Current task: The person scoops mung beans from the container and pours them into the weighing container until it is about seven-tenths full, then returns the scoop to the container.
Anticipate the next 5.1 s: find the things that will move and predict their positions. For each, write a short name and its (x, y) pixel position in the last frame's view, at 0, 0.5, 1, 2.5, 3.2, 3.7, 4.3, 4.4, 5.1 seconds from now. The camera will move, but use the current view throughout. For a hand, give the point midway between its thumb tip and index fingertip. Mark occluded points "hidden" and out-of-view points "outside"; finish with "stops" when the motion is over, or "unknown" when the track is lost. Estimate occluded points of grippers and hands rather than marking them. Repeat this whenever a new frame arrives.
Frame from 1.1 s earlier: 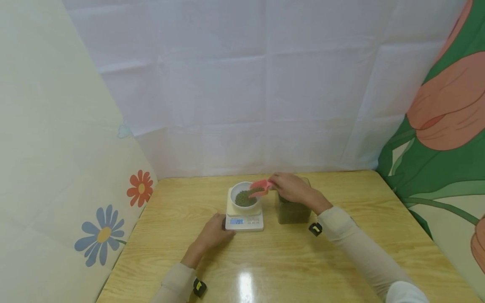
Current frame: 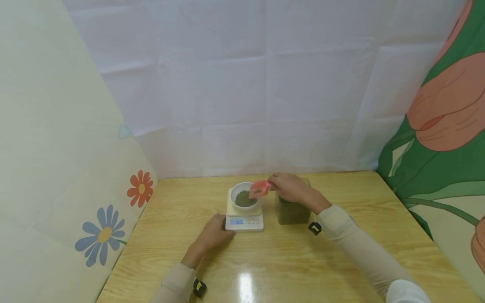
pink plastic scoop: (261, 189) (261, 189) (261, 188) (278, 183) (289, 183) (295, 183) (298, 187) (298, 187) (297, 191)
right hand: (271, 188) (271, 188) (271, 188) (290, 184) (303, 183) (309, 184) (312, 187) (311, 188) (310, 191)

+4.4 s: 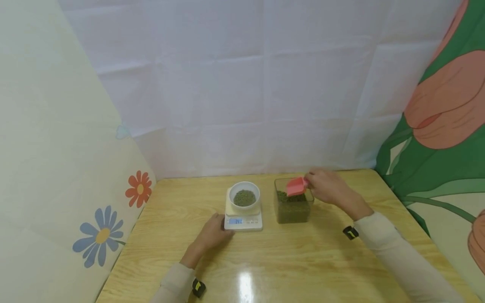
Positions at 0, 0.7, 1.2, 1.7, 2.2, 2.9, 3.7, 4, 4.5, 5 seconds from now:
pink plastic scoop: (296, 186) (296, 190) (294, 191) (292, 192) (290, 192) stops
right hand: (310, 187) (308, 190) (306, 191) (304, 191) (302, 192) (301, 192) (297, 194) stops

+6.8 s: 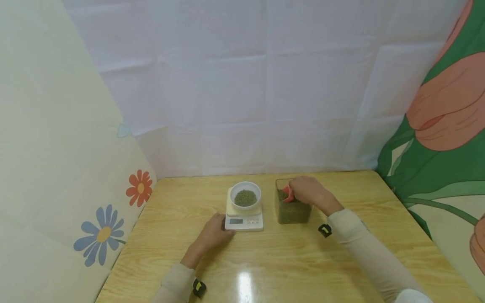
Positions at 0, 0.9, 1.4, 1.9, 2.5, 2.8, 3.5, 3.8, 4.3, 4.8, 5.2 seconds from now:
pink plastic scoop: (289, 193) (289, 191) (290, 190) (291, 190) (292, 189) (292, 189) (294, 186) stops
right hand: (296, 196) (299, 192) (299, 191) (300, 190) (302, 188) (303, 189) (306, 186) (307, 187) stops

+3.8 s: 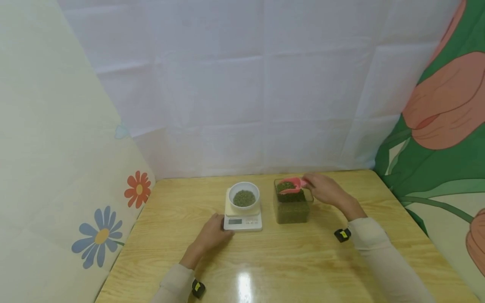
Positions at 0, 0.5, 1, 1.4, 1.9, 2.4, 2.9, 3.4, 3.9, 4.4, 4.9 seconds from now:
pink plastic scoop: (293, 185) (293, 185) (293, 184) (293, 183) (293, 180) (292, 178) (288, 177) (282, 177) (276, 178) (271, 178) (267, 180)
right hand: (305, 186) (307, 186) (308, 186) (308, 185) (308, 183) (306, 182) (303, 181) (297, 180) (290, 179) (284, 180) (279, 182)

